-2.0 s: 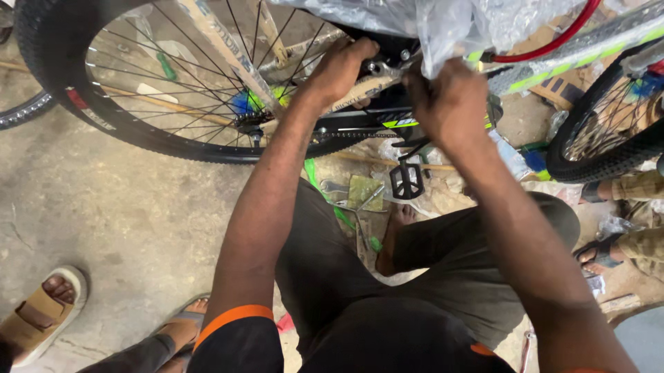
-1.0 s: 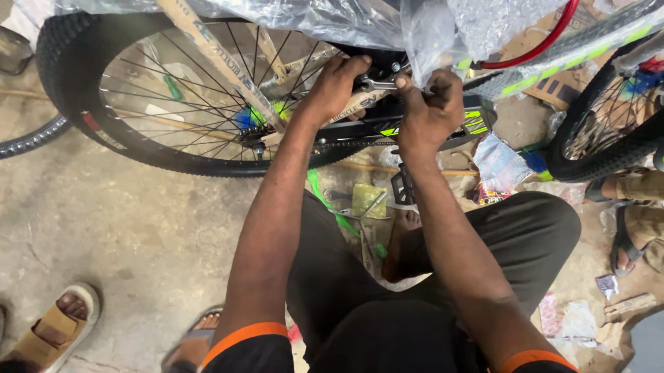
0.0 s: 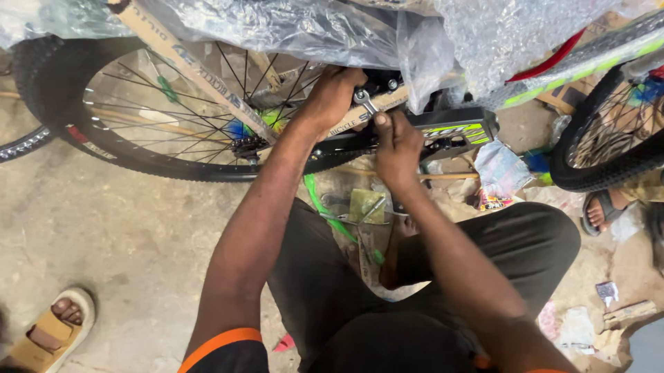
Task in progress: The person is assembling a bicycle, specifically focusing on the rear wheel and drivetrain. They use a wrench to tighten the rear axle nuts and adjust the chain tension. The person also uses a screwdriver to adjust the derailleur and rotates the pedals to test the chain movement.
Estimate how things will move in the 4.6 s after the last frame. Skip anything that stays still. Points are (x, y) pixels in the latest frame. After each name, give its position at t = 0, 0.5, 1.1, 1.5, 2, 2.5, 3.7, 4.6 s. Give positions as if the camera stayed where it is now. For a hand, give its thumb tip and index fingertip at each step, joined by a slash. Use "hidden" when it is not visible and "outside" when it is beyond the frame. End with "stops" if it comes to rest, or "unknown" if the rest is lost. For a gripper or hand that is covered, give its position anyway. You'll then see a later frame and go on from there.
silver open-end wrench: (370, 108) (395, 97) (518, 82) (389, 112) (428, 58) hidden hidden hidden
left hand: (359, 75)/(368, 78) (354, 78)/(349, 86) (389, 30)/(389, 41) (360, 40)/(357, 46) (372, 89)/(358, 87) (377, 91)/(363, 100) (366, 98)/(363, 92) (376, 126)/(368, 122)
right hand: (380, 114)/(378, 121) (387, 117)/(406, 107) (469, 66)/(452, 91) (403, 137)/(398, 128) (452, 68)/(457, 67) (436, 64)/(436, 64) (374, 105)/(383, 84) (490, 241)/(486, 245)

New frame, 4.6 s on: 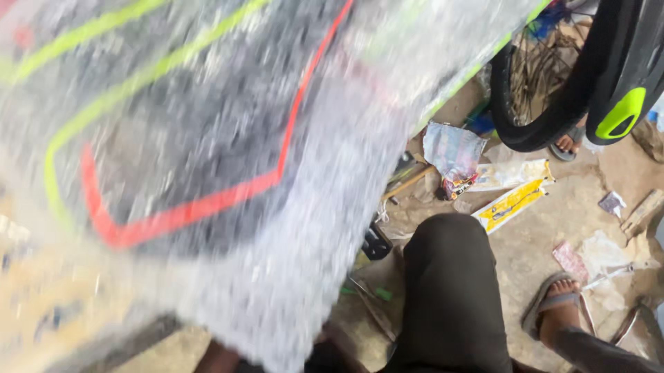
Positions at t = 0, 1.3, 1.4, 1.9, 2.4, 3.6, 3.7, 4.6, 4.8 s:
left hand: (261, 253)/(253, 250) (266, 252)/(268, 251) (260, 255)/(261, 249) (252, 244)/(237, 245) (255, 236)/(254, 236) (237, 243)/(248, 239) (238, 242)/(248, 239) (230, 241)/(251, 240) (224, 244)/(247, 236)
right hand: (480, 211)/(480, 217) (283, 294)/(275, 273) (283, 278)/(288, 266) (281, 213)/(283, 215) (281, 210)/(283, 210) (270, 221)/(264, 224) (273, 218)/(266, 218) (254, 238)/(258, 228) (210, 273)/(214, 253)

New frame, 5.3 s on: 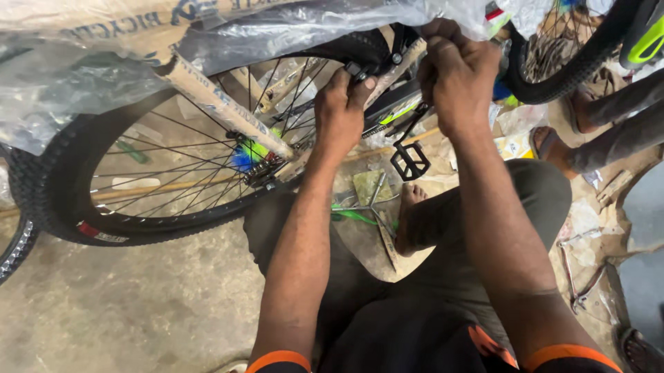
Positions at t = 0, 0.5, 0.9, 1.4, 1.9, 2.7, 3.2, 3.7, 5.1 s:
left hand: (375, 78)/(361, 77) (370, 70)/(362, 83) (369, 70)/(364, 81) (371, 75)/(351, 98) (365, 73)/(360, 88) (376, 74)/(357, 89) (375, 75)/(360, 87) (375, 78)/(360, 92) (379, 80)/(359, 84)
right hand: (435, 37)/(421, 34) (430, 43)/(423, 39) (392, 80)/(386, 64) (448, 32)/(433, 34) (417, 52)/(413, 43) (434, 43)/(421, 36) (436, 29)/(428, 34) (441, 33)/(440, 44) (432, 32)/(429, 23)

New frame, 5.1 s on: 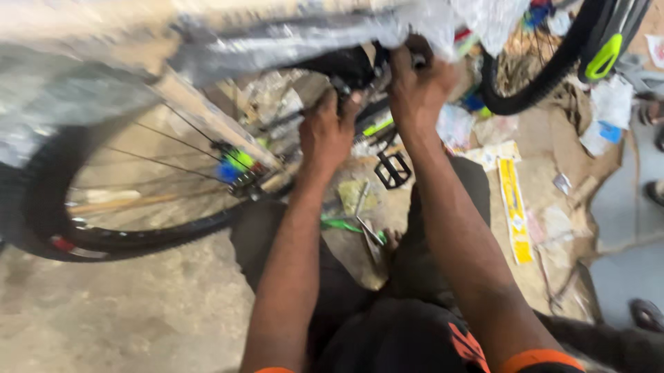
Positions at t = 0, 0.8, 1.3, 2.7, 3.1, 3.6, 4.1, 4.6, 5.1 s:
silver open-end wrench: hidden hidden hidden (399, 235) (348, 191) (352, 198) (349, 197) (340, 118) (320, 112)
left hand: (358, 96)/(340, 100) (322, 83)/(333, 92) (333, 90)/(332, 93) (312, 97)/(306, 86) (333, 100)/(325, 93) (307, 100)/(301, 100) (312, 105)/(306, 105) (305, 114)/(304, 101) (312, 110)/(310, 105)
right hand: (405, 52)/(402, 44) (409, 72)/(400, 60) (382, 86)/(380, 78) (374, 206)/(367, 204) (351, 209)/(343, 204) (361, 209)/(354, 203) (354, 206)/(346, 205) (358, 138)/(350, 133) (332, 124)/(335, 125)

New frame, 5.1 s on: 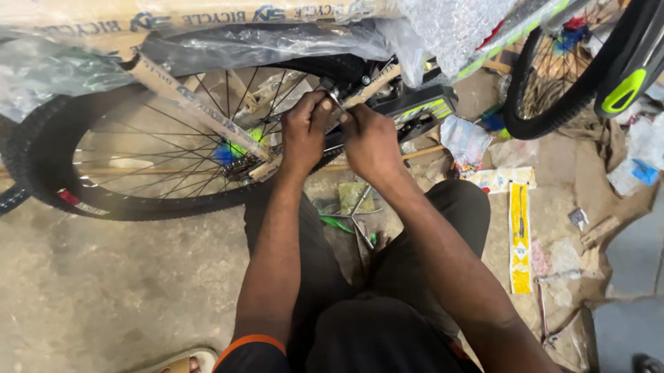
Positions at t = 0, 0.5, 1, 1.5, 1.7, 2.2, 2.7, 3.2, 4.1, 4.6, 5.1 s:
silver open-end wrench: (338, 104) (333, 93) (351, 124) (345, 123) (345, 131) (331, 170) (323, 191) stops
red-handled screwdriver: (485, 191) (485, 191) (485, 191) (485, 191) (485, 191) (485, 191) (485, 191) (485, 191) (508, 167) (386, 178) (338, 214)
strip of clear plastic wrap: hidden hidden hidden hidden hidden hidden hidden hidden (526, 116) (351, 157) (352, 216)
left hand: (328, 100)/(327, 95) (325, 97)/(327, 93) (327, 101)/(323, 94) (339, 112)/(331, 103) (340, 112)/(333, 101) (348, 105)/(342, 103) (337, 96)/(333, 97) (320, 106)/(313, 105) (323, 94)/(314, 87) (327, 127)/(319, 107) (337, 197)/(334, 193)
right hand: (345, 115)/(348, 116) (336, 111)/(345, 110) (360, 134)/(361, 134) (352, 137)/(351, 129) (348, 142)/(345, 132) (350, 180)/(345, 170) (346, 227)/(342, 222) (411, 222)/(411, 219) (490, 178)/(488, 179) (419, 228)/(411, 205) (355, 231)/(352, 220)

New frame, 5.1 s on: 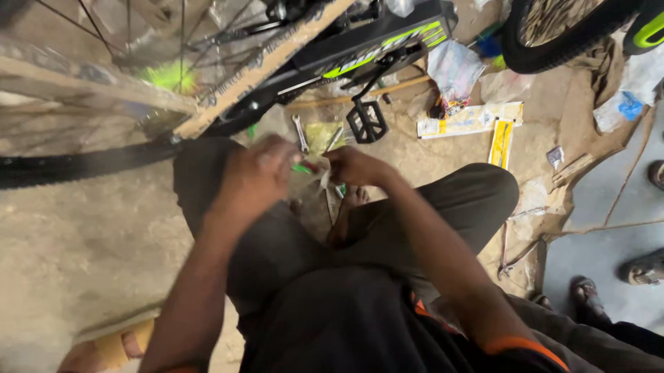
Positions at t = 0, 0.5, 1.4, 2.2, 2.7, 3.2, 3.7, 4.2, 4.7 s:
Y-shaped socket wrench: (332, 147) (332, 147) (324, 173) (335, 135) (335, 135) (335, 135) (335, 135) (335, 135) hidden
strip of clear plastic wrap: (323, 173) hidden hidden (267, 169) (267, 169) (267, 169) (267, 169) (267, 169) hidden
left hand: (298, 158)/(295, 153) (280, 119)/(274, 103) (241, 44)/(232, 33) (216, 42)/(205, 24) (159, 89)/(142, 73) (166, 73)/(157, 66) (198, 100)/(190, 86) (288, 27)/(285, 29) (193, 79)/(190, 64)
right hand: (332, 182)/(328, 169) (318, 160)/(313, 147) (333, 176)/(338, 160) (476, 67)/(490, 44) (442, 56)/(447, 44) (408, 65)/(413, 44) (332, 171)/(332, 163) (329, 169)/(327, 158) (329, 167)/(326, 156)

